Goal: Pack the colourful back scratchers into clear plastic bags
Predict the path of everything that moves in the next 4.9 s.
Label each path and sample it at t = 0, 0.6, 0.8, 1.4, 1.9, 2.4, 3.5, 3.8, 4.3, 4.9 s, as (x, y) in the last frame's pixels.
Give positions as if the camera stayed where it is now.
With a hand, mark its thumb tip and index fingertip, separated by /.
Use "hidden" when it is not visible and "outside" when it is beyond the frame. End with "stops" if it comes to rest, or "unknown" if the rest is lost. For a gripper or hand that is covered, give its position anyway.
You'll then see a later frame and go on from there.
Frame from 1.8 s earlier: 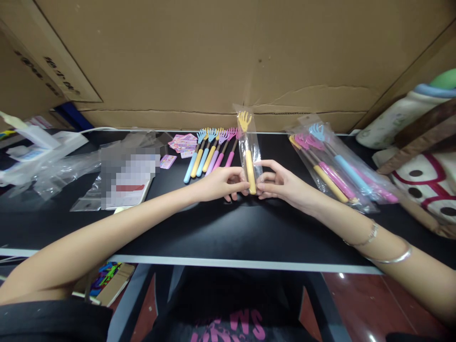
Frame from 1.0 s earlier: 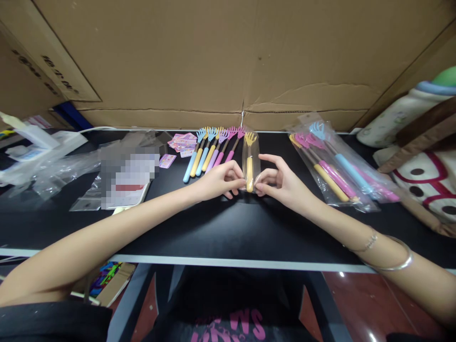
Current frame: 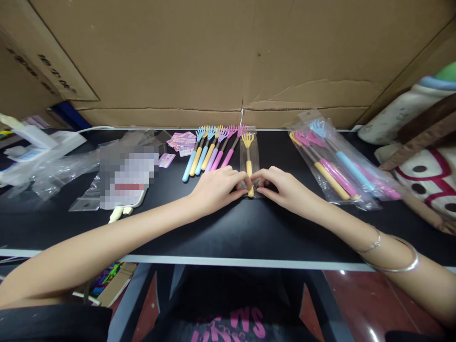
yellow back scratcher in clear bag: (249, 163) (250, 164) (252, 164) (252, 164) (252, 164) (256, 165) (290, 162) (347, 145) (370, 159) (362, 156)
left hand: (244, 189)/(245, 188) (243, 190)/(243, 190) (245, 191)/(244, 189) (251, 198)/(244, 192) (250, 196)/(243, 192) (257, 199)/(249, 196) (252, 202)/(263, 201) stops
right hand: (261, 187)/(250, 185) (262, 185)/(251, 185) (264, 186)/(255, 185) (266, 191)/(263, 192) (265, 199)/(267, 195) (270, 169)/(270, 167) (284, 159)/(278, 145) (329, 136)/(330, 116) (354, 147)/(352, 137) (353, 147)/(352, 138)

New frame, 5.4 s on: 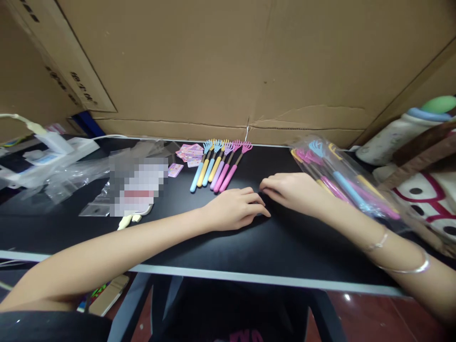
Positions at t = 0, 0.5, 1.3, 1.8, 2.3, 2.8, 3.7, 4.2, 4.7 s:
clear plastic bag: hidden hidden (121, 178) (121, 178) (161, 146) (207, 109) (240, 162) (250, 167) (246, 168)
left hand: (256, 212)/(267, 215) (256, 211)/(267, 215) (168, 144)/(171, 143) unknown
right hand: (267, 189)/(266, 192) (259, 190)/(258, 192) (262, 190)/(259, 192) (262, 190)/(260, 191) (263, 189)/(263, 193) (262, 189)/(259, 190) (266, 193)/(261, 188) (286, 183)/(279, 183) (291, 179)/(285, 179)

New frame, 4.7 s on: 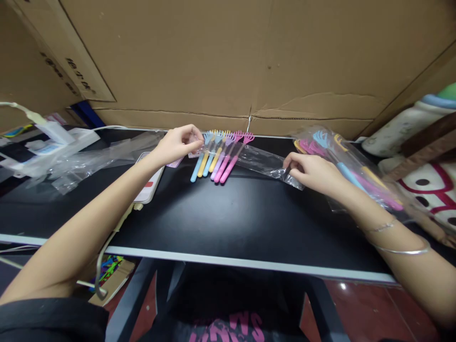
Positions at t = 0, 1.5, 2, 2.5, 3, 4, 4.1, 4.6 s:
clear plastic bag: (248, 159) (250, 157) (249, 158) (250, 159) (247, 166) (249, 174) (248, 173) (250, 178)
left hand: (202, 144)/(199, 143) (203, 148)/(202, 145) (206, 151)/(202, 148) (199, 153)/(198, 151) (203, 156)/(198, 155) (210, 158)/(212, 159) (210, 157)/(212, 158) (218, 166)/(222, 162)
right hand: (293, 170)/(287, 170) (291, 162)/(290, 160) (287, 165)/(288, 164) (287, 162)/(292, 164) (283, 170)/(289, 172) (278, 168)/(280, 172) (278, 168)/(278, 172) (280, 169)/(277, 170)

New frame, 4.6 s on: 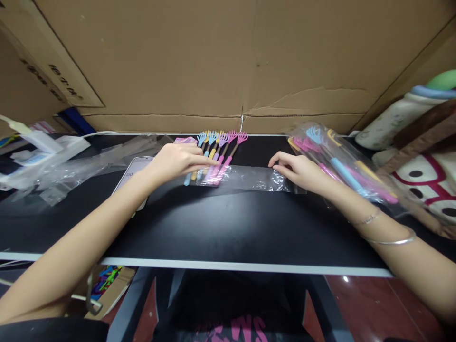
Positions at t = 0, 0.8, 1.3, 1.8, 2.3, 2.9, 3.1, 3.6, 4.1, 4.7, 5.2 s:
clear plastic bag: (244, 178) (240, 173) (241, 172) (245, 168) (245, 171) (236, 171) (235, 168) (234, 168) (233, 162) (232, 172) (230, 173)
left hand: (210, 168)/(216, 163) (200, 152)/(210, 154) (198, 153)/(208, 157) (190, 152)/(206, 156) (197, 155)/(207, 158) (197, 156)/(208, 159) (198, 155)/(209, 159) (196, 154)/(207, 156) (194, 149)/(202, 151) (203, 164)/(210, 162) (197, 164)/(213, 162)
right hand: (274, 167)/(271, 168) (273, 165)/(269, 170) (275, 162)/(272, 168) (276, 162)/(273, 167) (277, 166)/(275, 169) (265, 190)/(257, 165) (264, 187)/(258, 166) (266, 178)/(260, 166) (268, 174)/(265, 169) (262, 185)/(257, 167) (262, 183)/(253, 169)

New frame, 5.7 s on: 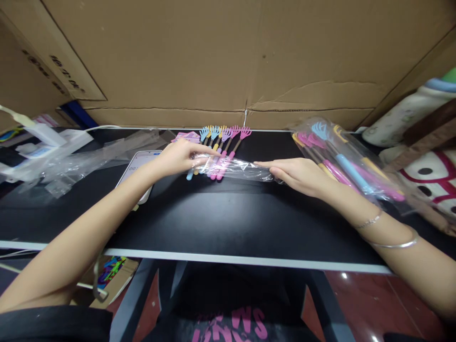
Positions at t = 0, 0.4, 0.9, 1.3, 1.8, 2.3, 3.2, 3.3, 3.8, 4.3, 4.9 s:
clear plastic bag: (233, 168) (234, 170) (242, 168) (253, 160) (237, 129) (268, 34) (252, 128) (253, 132) (244, 145) (222, 161) (216, 167)
right hand: (270, 168)/(255, 165) (270, 167)/(257, 164) (233, 186)/(219, 163) (218, 166)/(201, 153) (227, 131)/(224, 129) (279, 16)/(300, 14) (259, 131)/(267, 135) (261, 136)/(269, 140) (258, 147)/(264, 150) (248, 168)/(253, 174) (243, 183)/(242, 179)

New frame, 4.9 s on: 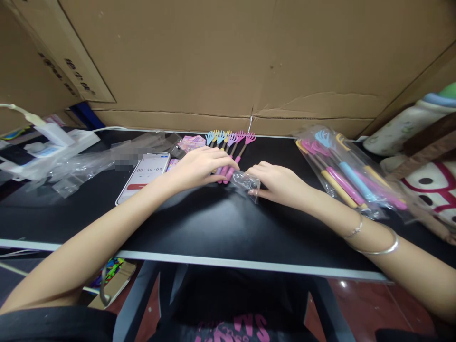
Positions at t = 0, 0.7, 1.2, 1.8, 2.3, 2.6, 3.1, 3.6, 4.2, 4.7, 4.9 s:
clear plastic bag: (222, 171) (221, 170) (223, 171) (222, 170) (222, 170) (222, 171) (221, 171) (215, 169) (208, 168) (209, 160) (208, 162)
pink back scratcher: (239, 157) (255, 159) (288, 173) (298, 164) (310, 179) (310, 183) (298, 177) (286, 174) (264, 175) (273, 169) (270, 171)
left hand: (228, 175)/(235, 170) (227, 174)/(233, 168) (226, 174)/(233, 167) (226, 173)/(234, 167) (225, 176)/(233, 167) (224, 175)/(233, 167) (225, 174)/(235, 167) (227, 174)/(236, 165) (231, 180)/(239, 163) (225, 167)/(228, 153) (226, 169)/(231, 156)
right hand: (249, 188)/(248, 183) (249, 173)/(251, 173) (283, 178)/(293, 176) (297, 166)/(296, 167) (312, 182)/(313, 182) (317, 185)/(314, 185) (304, 179)/(303, 180) (295, 175)/(295, 176) (277, 177)/(277, 175) (283, 174)/(284, 172) (283, 178)/(280, 173)

